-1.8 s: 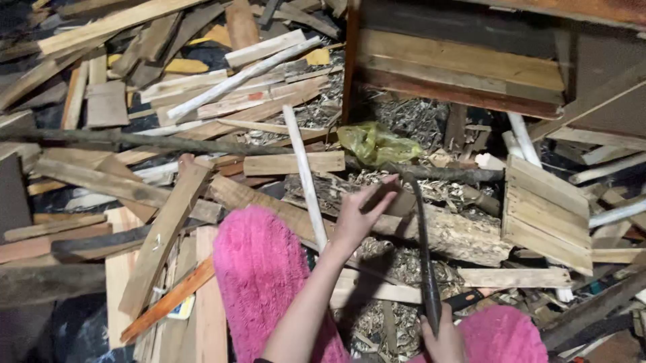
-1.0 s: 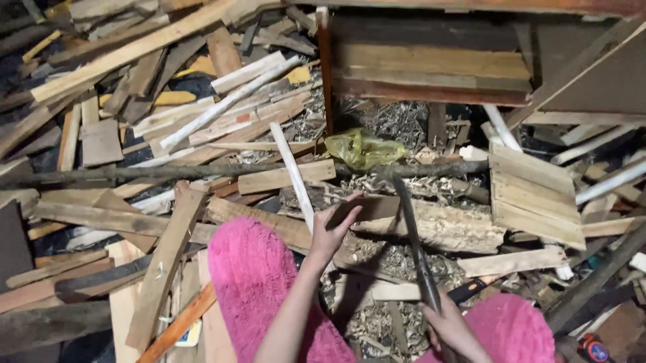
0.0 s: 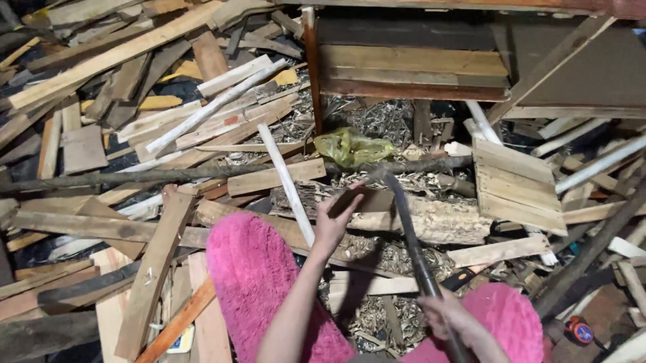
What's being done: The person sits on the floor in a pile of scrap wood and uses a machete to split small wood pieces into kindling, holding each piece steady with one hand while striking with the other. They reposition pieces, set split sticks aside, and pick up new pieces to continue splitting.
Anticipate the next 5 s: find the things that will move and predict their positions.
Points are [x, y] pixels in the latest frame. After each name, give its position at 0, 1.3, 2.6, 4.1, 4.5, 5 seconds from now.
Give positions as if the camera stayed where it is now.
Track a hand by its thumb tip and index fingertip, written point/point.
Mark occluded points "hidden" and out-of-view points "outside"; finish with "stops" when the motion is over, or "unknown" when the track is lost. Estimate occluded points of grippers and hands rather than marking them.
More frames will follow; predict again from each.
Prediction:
dark hooked machete: [417, 257] [436, 241] [461, 230] [420, 252] [524, 196] [426, 255]
left hand: [361, 199]/[361, 185] [343, 205]/[344, 190] [353, 205]/[353, 192] [348, 215]/[347, 203] [347, 219]/[347, 207] [355, 223]/[357, 211]
right hand: [421, 298]/[416, 286] [438, 276]/[437, 280] [458, 271]/[459, 270] [423, 283]/[428, 298] [514, 228]/[509, 242] [426, 279]/[427, 292]

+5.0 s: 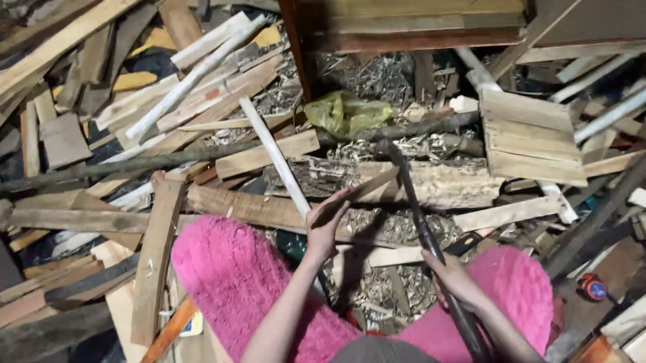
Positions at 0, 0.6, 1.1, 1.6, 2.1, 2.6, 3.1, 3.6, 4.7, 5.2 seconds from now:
dark hooked machete: [424, 230] [423, 224] [428, 223] [447, 231] [447, 243] [451, 235] [444, 231] [429, 229] [425, 233] [483, 198]
short flat brown wood piece: [358, 193] [359, 189] [351, 180] [365, 174] [356, 160] [362, 173] [362, 178] [360, 182] stops
left hand: [347, 206]/[348, 193] [351, 197]/[350, 181] [337, 179]/[335, 162] [387, 186]/[341, 151] [352, 159]/[337, 147] [357, 175]/[354, 164] [355, 186]/[357, 169] [353, 192]/[355, 179] [352, 185]/[349, 183] [346, 183]/[340, 179]
right hand: [426, 254]/[427, 267] [426, 251]/[431, 264] [444, 243]/[440, 260] [451, 277]/[450, 280] [447, 288]/[449, 278] [446, 281]/[452, 274] [446, 267]/[457, 256] [435, 262]/[444, 261] [428, 265]/[436, 274] [478, 229]/[486, 205]

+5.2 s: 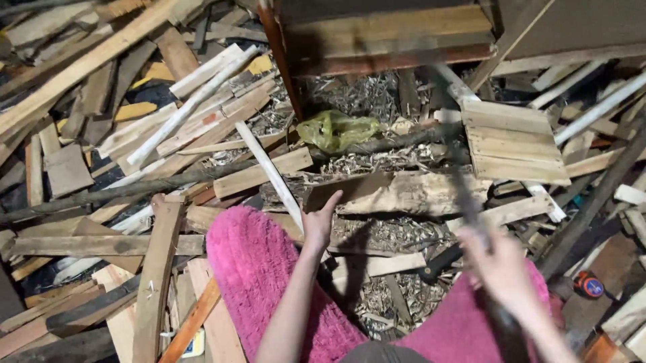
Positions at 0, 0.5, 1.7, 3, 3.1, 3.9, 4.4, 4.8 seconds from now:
dark hooked machete: [467, 202] [417, 237] [416, 236] [480, 203] [429, 239] [433, 235] stops
short flat brown wood piece: [348, 191] [347, 190] [338, 191] [354, 190] [353, 188] [368, 182] [369, 185] [347, 185]
left hand: [338, 193]/[333, 191] [342, 195]/[336, 191] [325, 191]/[320, 193] [338, 187]/[329, 197] [344, 179]/[331, 194] [361, 180]/[356, 183] [364, 192]/[368, 182] [322, 186]/[316, 190]
right hand: [464, 231]/[472, 208] [418, 263]/[424, 271] [423, 255]/[422, 273] [465, 227]/[470, 240] [426, 274]/[437, 271] [434, 263]/[449, 256] [431, 262]/[434, 266] [431, 259]/[436, 263]

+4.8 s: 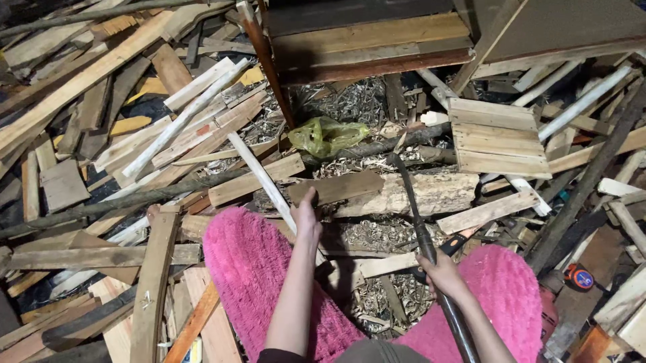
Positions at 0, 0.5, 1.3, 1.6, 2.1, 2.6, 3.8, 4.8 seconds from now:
dark hooked machete: [424, 238] [421, 236] [456, 181] [413, 237] [466, 178] [411, 234] [465, 179] [422, 242]
short flat brown wood piece: [336, 189] [342, 199] [351, 202] [351, 203] [352, 202] [349, 198] [352, 199] [354, 198]
left hand: [312, 190]/[306, 195] [297, 213]/[306, 221] [312, 221]/[312, 217] [314, 222]/[312, 214] [315, 221]/[313, 216] [312, 219]/[313, 215] [313, 220]/[311, 212] [317, 216]/[315, 209]
right hand: [420, 258]/[425, 262] [417, 259]/[420, 261] [448, 222]/[462, 224] [420, 270]/[430, 249] [454, 224]/[470, 226] [415, 265]/[415, 261] [454, 225]/[472, 224] [432, 277]/[440, 268]

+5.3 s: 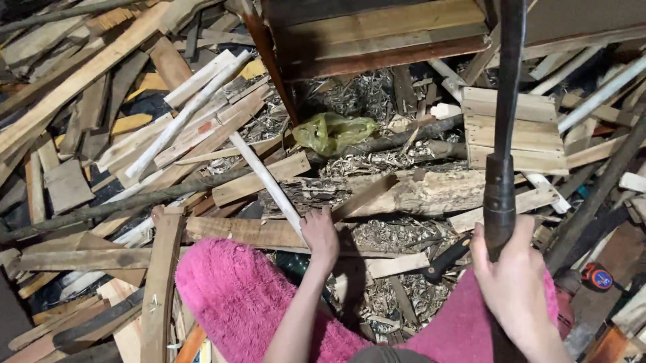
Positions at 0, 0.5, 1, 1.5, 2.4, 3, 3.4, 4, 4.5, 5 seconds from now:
dark hooked machete: [500, 179] [440, 232] [432, 252] [498, 178] [482, 190] [487, 180] [426, 249] [422, 248] [424, 249] [434, 243]
left hand: [324, 219]/[321, 210] [326, 220]/[324, 214] [326, 216]/[324, 212] [327, 218]/[323, 213] [324, 222]/[321, 214] [326, 223]/[322, 218] [326, 220]/[323, 217] [324, 221]/[322, 214] [356, 247]/[337, 206] [318, 233]/[327, 221]
right hand: [480, 235]/[509, 231] [445, 269]/[451, 260] [435, 280]/[442, 279] [479, 234]/[507, 231] [469, 237]/[483, 228] [475, 234]/[495, 234] [427, 275]/[431, 262] [426, 284]/[437, 266] [423, 277]/[423, 279] [433, 280]/[437, 267]

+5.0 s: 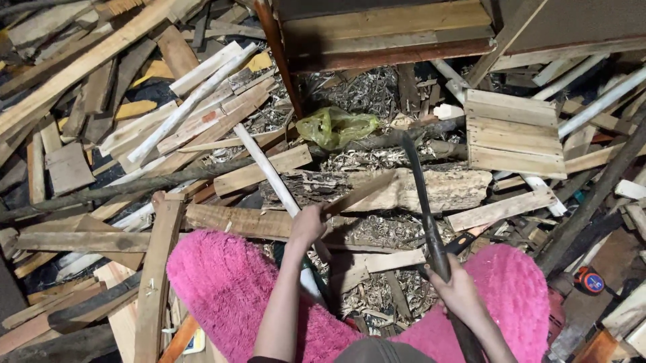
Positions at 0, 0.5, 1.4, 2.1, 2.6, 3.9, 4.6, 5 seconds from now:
dark hooked machete: [432, 237] [447, 221] [505, 172] [491, 186] [423, 237] [419, 235] [418, 235] [418, 240]
left hand: [318, 224]/[327, 214] [323, 220]/[326, 212] [320, 222]/[324, 216] [323, 223]/[325, 216] [318, 225]/[320, 216] [332, 210]/[330, 196] [322, 219]/[322, 200] [346, 219]/[332, 212]
right hand: [430, 273]/[434, 261] [443, 253]/[455, 243] [481, 226]/[503, 227] [476, 228]/[489, 228] [429, 272]/[433, 267] [417, 264]/[420, 263] [418, 265]/[414, 263] [415, 267]/[419, 265]

